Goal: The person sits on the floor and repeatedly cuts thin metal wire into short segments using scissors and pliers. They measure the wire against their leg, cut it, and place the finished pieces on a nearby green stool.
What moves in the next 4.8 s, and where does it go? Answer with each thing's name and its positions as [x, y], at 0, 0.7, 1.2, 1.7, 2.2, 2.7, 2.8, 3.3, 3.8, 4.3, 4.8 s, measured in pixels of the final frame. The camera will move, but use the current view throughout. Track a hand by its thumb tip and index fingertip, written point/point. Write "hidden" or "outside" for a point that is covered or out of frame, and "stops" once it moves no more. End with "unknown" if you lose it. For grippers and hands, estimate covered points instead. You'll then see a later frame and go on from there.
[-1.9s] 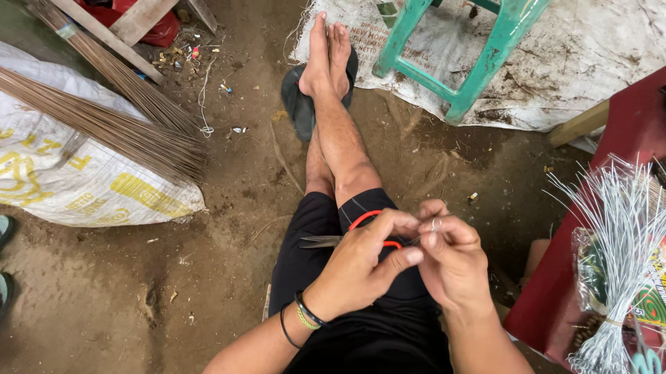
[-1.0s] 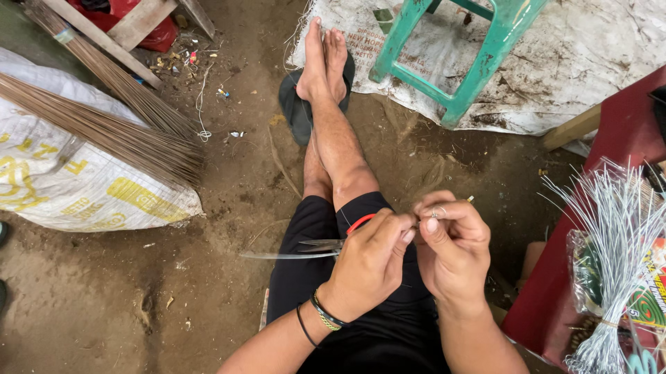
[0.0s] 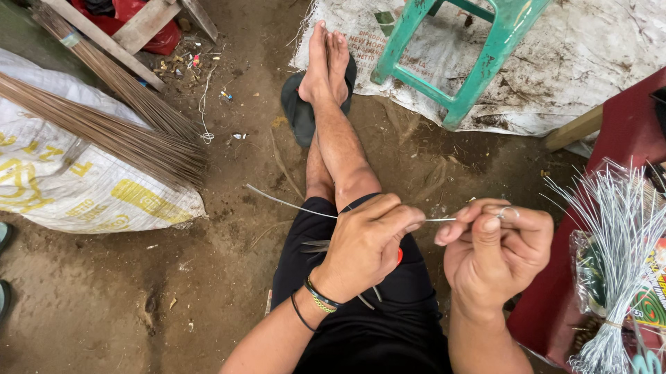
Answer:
red-handled scissors: [323, 246] [323, 246] [323, 246] [323, 246] [323, 246] [323, 246] [323, 246] [323, 246] [323, 246] [356, 241] [356, 246]
looped silver wire: [429, 220] [417, 200] [357, 220] [336, 191] [348, 213] [351, 232] [350, 229] [341, 227] [329, 221] [275, 247] [266, 282]
thin wire strand: hidden hidden hidden hidden hidden [312, 120] [309, 120] [305, 123] [309, 115] [310, 130] [306, 155]
left hand: [407, 225]/[418, 219] [376, 200]/[394, 187] [358, 226]/[375, 221] [367, 227]/[372, 231] [344, 200]/[349, 204] [329, 176]/[334, 180] [325, 168]/[331, 172] [318, 153]/[323, 154] [313, 137]/[316, 138] [304, 155]/[309, 156] [296, 191]/[302, 191]
right hand: [489, 220]/[497, 218] [504, 231]/[514, 234] [384, 243]/[392, 240] [390, 251]/[386, 241] [377, 271]/[378, 261] [381, 304]/[383, 295] [381, 307]/[384, 299] [371, 317]/[374, 305] [355, 314]/[358, 302] [378, 257]/[361, 231] [377, 261]/[362, 232]

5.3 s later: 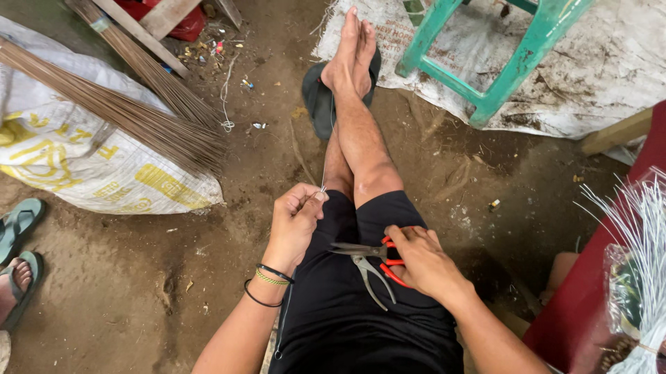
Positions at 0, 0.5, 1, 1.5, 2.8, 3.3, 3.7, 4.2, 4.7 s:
red-handled scissors: [383, 252] [390, 229] [356, 219] [363, 229] [391, 249] [395, 257] stops
looped silver wire: [288, 291] [309, 203] [291, 298] [301, 292] [296, 246] [372, 207] outside outside hidden
thin wire strand: [328, 156] [320, 160] [334, 176] [341, 175] [300, 127] [338, 121] [360, 177] [349, 174] [401, 187]
left hand: [322, 196]/[327, 200] [315, 200]/[320, 205] [327, 216]/[332, 220] [329, 227]/[329, 205] [293, 170]/[300, 144] [332, 137]/[336, 119] [363, 185]/[360, 175] [350, 206]/[353, 199] [405, 242]/[410, 240]
right hand: [393, 269]/[388, 230] [377, 249]/[370, 222] [349, 238]/[336, 222] [363, 243]/[351, 233] [392, 281]/[392, 244] [411, 282]/[402, 262] outside outside [509, 241]/[510, 228]

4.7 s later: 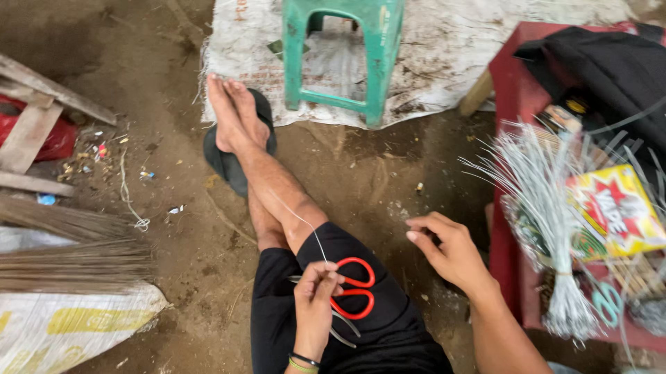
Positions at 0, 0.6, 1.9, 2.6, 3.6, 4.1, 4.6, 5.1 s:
thin wire strand: [307, 223] [293, 205] [301, 205] [296, 137] hidden hidden [260, 232] [294, 312]
looped silver wire: hidden hidden hidden hidden outside [286, 81] [290, 180] [293, 317]
left hand: [333, 274]/[336, 270] [337, 266]/[340, 261] [341, 258]/[345, 257] [318, 172]/[320, 173] outside [281, 112]/[283, 113] [272, 238]/[274, 241] [289, 328]/[285, 328]
right hand: [413, 235]/[410, 223] [455, 168]/[447, 166] [377, 31]/[376, 37] outside outside outside [357, 79]/[382, 57] [312, 297]/[285, 296]

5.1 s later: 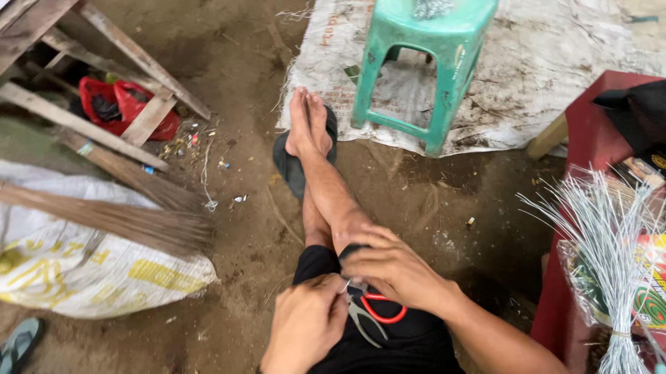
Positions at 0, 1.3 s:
thin wire strand: [349, 284] [352, 238]
looped silver wire: [347, 288] [320, 309]
left hand: [342, 296]/[338, 294] [334, 251]/[327, 231]
right hand: [365, 276]/[344, 267] [367, 237]/[363, 230]

